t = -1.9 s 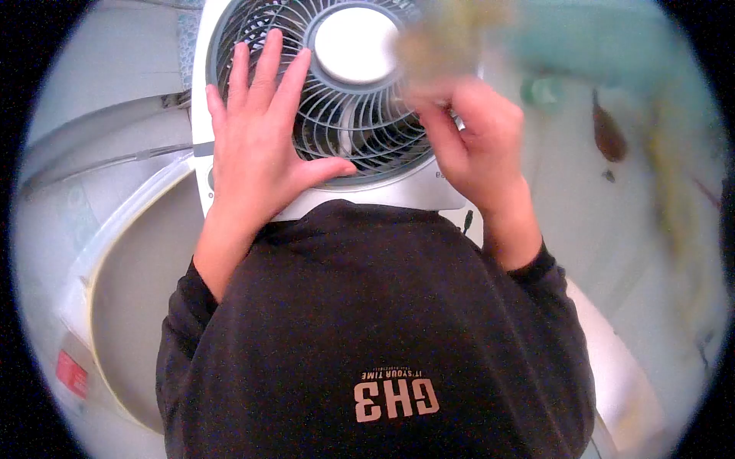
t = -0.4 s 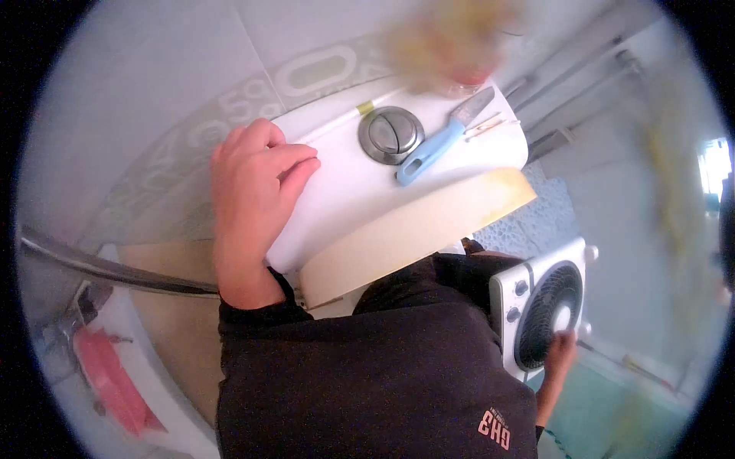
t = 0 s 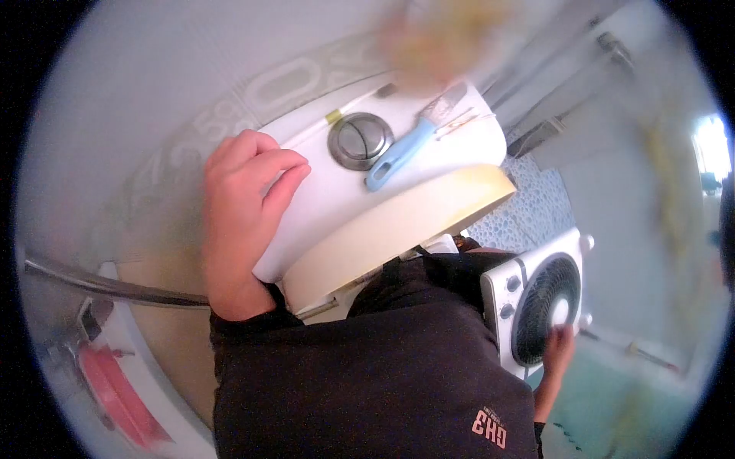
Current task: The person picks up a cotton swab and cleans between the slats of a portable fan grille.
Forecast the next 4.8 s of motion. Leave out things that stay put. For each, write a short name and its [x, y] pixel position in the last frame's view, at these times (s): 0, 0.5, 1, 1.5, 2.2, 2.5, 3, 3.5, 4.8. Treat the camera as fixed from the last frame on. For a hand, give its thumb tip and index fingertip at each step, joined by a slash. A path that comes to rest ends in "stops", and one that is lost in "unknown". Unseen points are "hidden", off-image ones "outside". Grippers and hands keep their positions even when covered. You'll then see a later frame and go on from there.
white portable box fan: [540, 305] [542, 306] [542, 307] [541, 307] [546, 309] [557, 310] [535, 310] [552, 321] hidden
left hand: [302, 173]/[295, 163] [351, 186]/[354, 176] [356, 190]/[364, 177] [349, 167]/[352, 157] [504, 297]/[497, 295] [607, 230]/[604, 226] [560, 245]/[557, 232] [523, 339]/[565, 312] unknown
right hand: [555, 330]/[556, 333] [556, 331]/[557, 333] [556, 330]/[556, 333] [556, 330]/[556, 333] [554, 335]/[555, 337] [553, 346]/[556, 344] [558, 357]/[559, 355] [552, 344]/[554, 344] [558, 346]/[558, 348]

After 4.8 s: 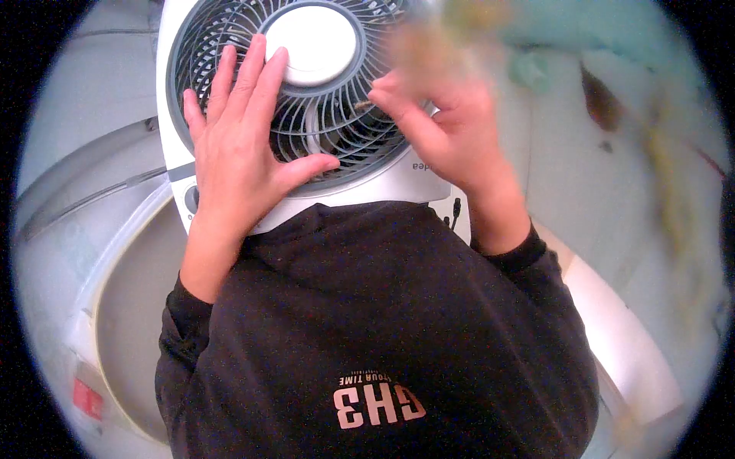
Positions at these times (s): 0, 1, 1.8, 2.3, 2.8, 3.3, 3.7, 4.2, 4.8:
white portable box fan: hidden hidden [297, 83] [301, 81] [306, 80] [301, 89] [302, 89] [297, 91] [289, 101]
wooden cotton swab: [374, 101] [359, 110] [345, 98] [370, 92] [378, 97] [383, 106] [331, 161] [317, 160] [295, 171]
right hand: [378, 95]/[388, 92] [356, 114]/[371, 110] [352, 106]/[363, 104] [375, 80]/[395, 80] [387, 79]/[393, 80] [393, 102]/[399, 104] [330, 165]/[329, 157] [312, 159]/[318, 155] [305, 177]/[294, 175]

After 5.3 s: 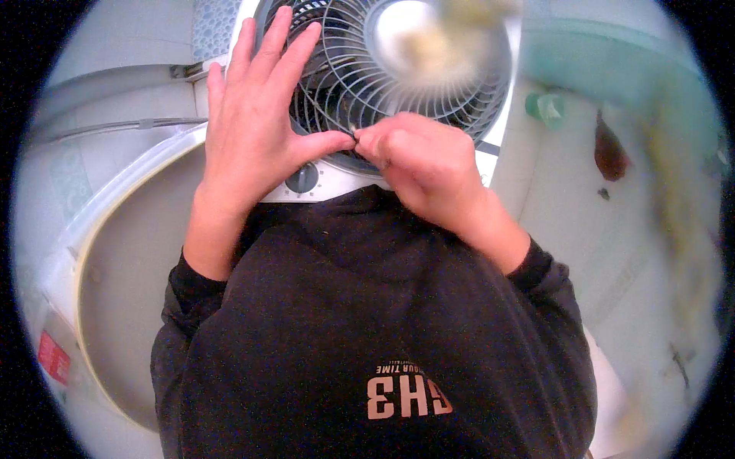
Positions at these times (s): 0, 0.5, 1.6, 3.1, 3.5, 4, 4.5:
white portable box fan: [377, 71] [380, 77] hidden [362, 68] [367, 67] [344, 63] [353, 69]
wooden cotton swab: [361, 140] [372, 125] hidden [380, 97] [362, 121] [353, 118] [345, 114]
right hand: [373, 155]/[370, 148] [380, 134]/[378, 124] [346, 135]/[354, 130] [393, 91]/[400, 88] [367, 118]/[383, 117] [329, 116]/[336, 102] [345, 114]/[360, 107]

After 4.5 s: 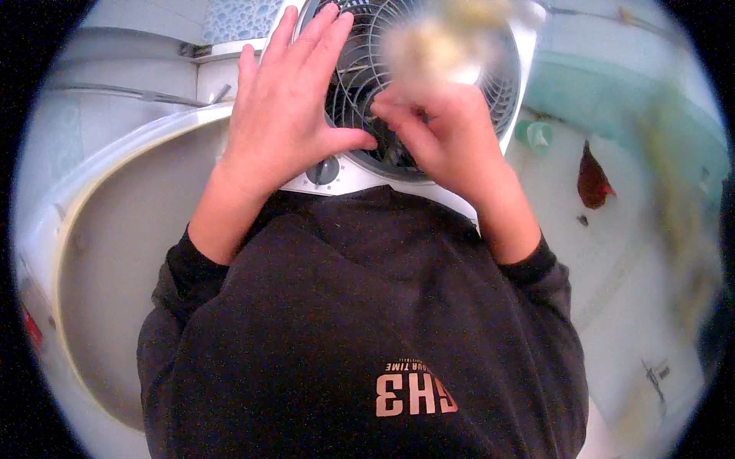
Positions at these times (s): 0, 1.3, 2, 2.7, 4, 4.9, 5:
white portable box fan: [388, 71] hidden [395, 79] [364, 78] [405, 81] [416, 85] [413, 84]
wooden cotton swab: [379, 110] [371, 104] [384, 123] hidden [350, 83] [371, 88] [371, 87]
right hand: [380, 110]/[394, 106] [373, 104]/[385, 101] [394, 136]/[399, 127] [360, 101]/[365, 97] [360, 82]/[374, 79] [386, 93]/[388, 93] [406, 74]/[409, 74]

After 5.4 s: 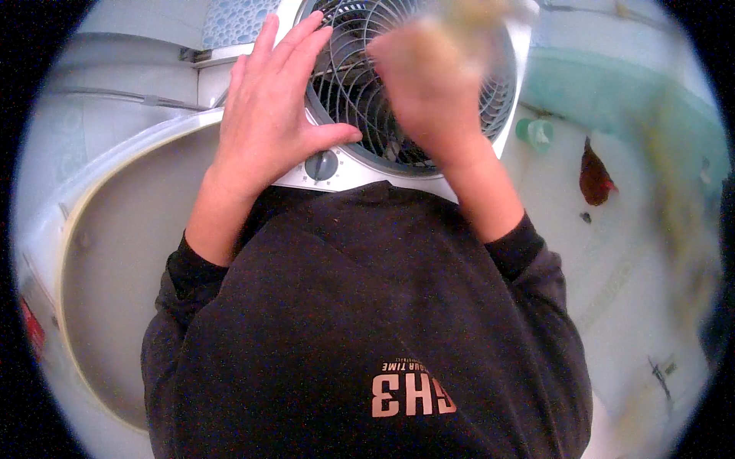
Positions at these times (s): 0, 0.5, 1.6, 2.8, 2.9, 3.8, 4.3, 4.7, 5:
white portable box fan: [384, 71] [382, 69] [397, 72] [402, 73] [390, 69] [420, 75] stops
wooden cotton swab: [352, 72] [352, 69] [363, 70] hidden hidden hidden [405, 96] [414, 106] [420, 114]
right hand: [376, 52]/[383, 53] [362, 65]/[372, 68] [371, 71]/[383, 71] [398, 61]/[408, 62] [357, 68]/[367, 68] [392, 108]/[398, 106] [420, 89]/[427, 91] [396, 127]/[409, 125] [430, 113]/[437, 115]

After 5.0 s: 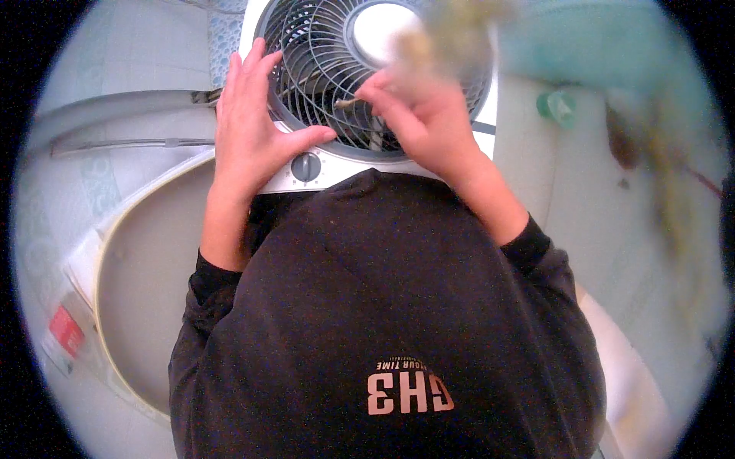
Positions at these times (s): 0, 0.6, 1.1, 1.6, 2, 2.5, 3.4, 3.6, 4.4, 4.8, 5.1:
white portable box fan: [367, 69] [366, 69] [365, 70] [366, 64] [381, 55] [411, 52] [430, 61] [418, 59] [287, 83] [265, 63] [241, 84]
wooden cotton swab: [358, 99] [352, 92] [342, 100] [371, 82] [394, 71] [511, 75] hidden hidden hidden hidden hidden
right hand: [367, 95]/[376, 95] [357, 91]/[371, 92] [347, 111]/[354, 107] [387, 60]/[394, 68] [408, 56]/[407, 62] [529, 74]/[524, 74] [569, 125]/[566, 122] [523, 108]/[517, 106] [98, 252]/[91, 253] [69, 279]/[71, 275] [73, 271]/[73, 267]

